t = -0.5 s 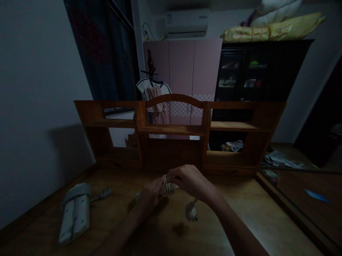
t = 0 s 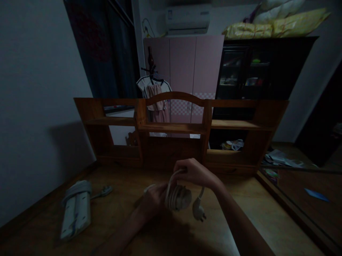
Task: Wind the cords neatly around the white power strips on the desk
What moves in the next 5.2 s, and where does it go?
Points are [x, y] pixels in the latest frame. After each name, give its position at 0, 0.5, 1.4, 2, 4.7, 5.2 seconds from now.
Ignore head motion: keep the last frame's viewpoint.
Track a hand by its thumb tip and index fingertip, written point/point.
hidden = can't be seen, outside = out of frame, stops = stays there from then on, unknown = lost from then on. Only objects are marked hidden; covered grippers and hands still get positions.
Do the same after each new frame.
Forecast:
white power strip with cream cord: [170, 197] [171, 201] [150, 177] [155, 191] [168, 226] [171, 214]
left hand: [168, 194]/[173, 189] [167, 198]/[171, 192] [158, 175]/[154, 171] [161, 178]/[163, 185] [176, 212]/[179, 225] [178, 200]/[183, 203]
right hand: [175, 177]/[176, 176] [175, 180]/[174, 179] [175, 177]/[171, 174] [188, 181]/[184, 183] [164, 177]/[171, 184] unknown

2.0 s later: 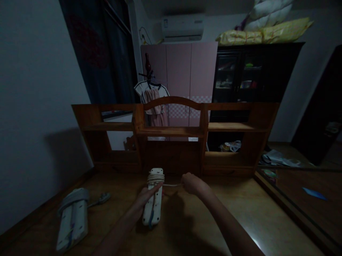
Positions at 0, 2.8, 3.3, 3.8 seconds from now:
white power strip with cream cord: [154, 197] [168, 232] [171, 220] [156, 189]
left hand: [160, 183]/[162, 190] [176, 217]/[179, 230] [177, 204]/[183, 208] [156, 179]/[162, 182]
right hand: [187, 185]/[183, 187] [163, 182]/[170, 188] unknown

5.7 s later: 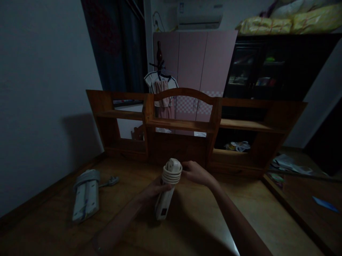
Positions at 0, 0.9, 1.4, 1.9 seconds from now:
white power strip with cream cord: [168, 189] [161, 181] [162, 181] [165, 184]
right hand: [181, 171]/[180, 174] [174, 174]/[177, 173] [177, 178]/[169, 166] [174, 180]/[167, 166]

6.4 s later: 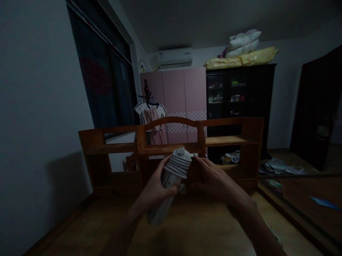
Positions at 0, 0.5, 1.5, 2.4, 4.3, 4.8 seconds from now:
white power strip with grey cord and blue sockets: [170, 185] [192, 198] [180, 170] [157, 175] [174, 210] [140, 179]
left hand: [177, 186]/[173, 157] [190, 216]/[195, 169] [183, 184]/[171, 154] [158, 159]/[165, 163] [183, 195]/[193, 197] [142, 158]/[153, 163]
right hand: [195, 184]/[193, 160] [198, 176]/[193, 176] [205, 171]/[209, 177] [202, 186]/[197, 183] [194, 171]/[190, 168] [201, 173]/[202, 171]

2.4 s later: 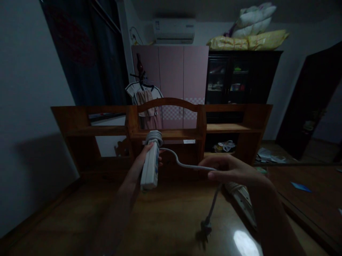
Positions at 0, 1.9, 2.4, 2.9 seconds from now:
white power strip with grey cord and blue sockets: [152, 161] [173, 203] [130, 166] [130, 155]
left hand: [154, 143]/[161, 148] [187, 185]/[196, 187] [133, 139]/[148, 147] [124, 139]/[141, 142]
right hand: [208, 175]/[201, 171] [198, 158]/[194, 154] [207, 160]/[207, 157] [180, 185]/[182, 188]

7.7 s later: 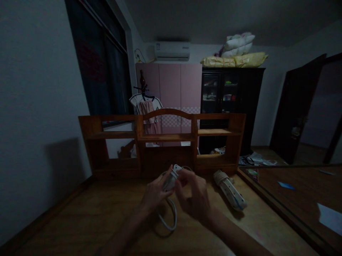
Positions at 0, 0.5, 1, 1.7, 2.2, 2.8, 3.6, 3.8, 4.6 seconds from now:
white power strip with grey cord and blue sockets: [168, 183] [169, 192] [172, 196] [168, 196] [169, 194] [173, 195] [174, 200] [174, 201] [175, 203]
left hand: [172, 188]/[170, 167] [176, 198]/[183, 185] [180, 203]/[176, 180] [178, 199]/[180, 180] [177, 198]/[178, 180] [179, 201]/[183, 184] [177, 202]/[188, 194] [177, 204]/[188, 197] [179, 214]/[188, 197]
right hand: [178, 184]/[177, 177] [186, 195]/[186, 178] [187, 198]/[186, 178] [186, 192]/[181, 183] [190, 189]/[189, 185] [195, 180]/[193, 180] [197, 179]/[197, 173] [195, 181]/[194, 174] [190, 187]/[187, 184]

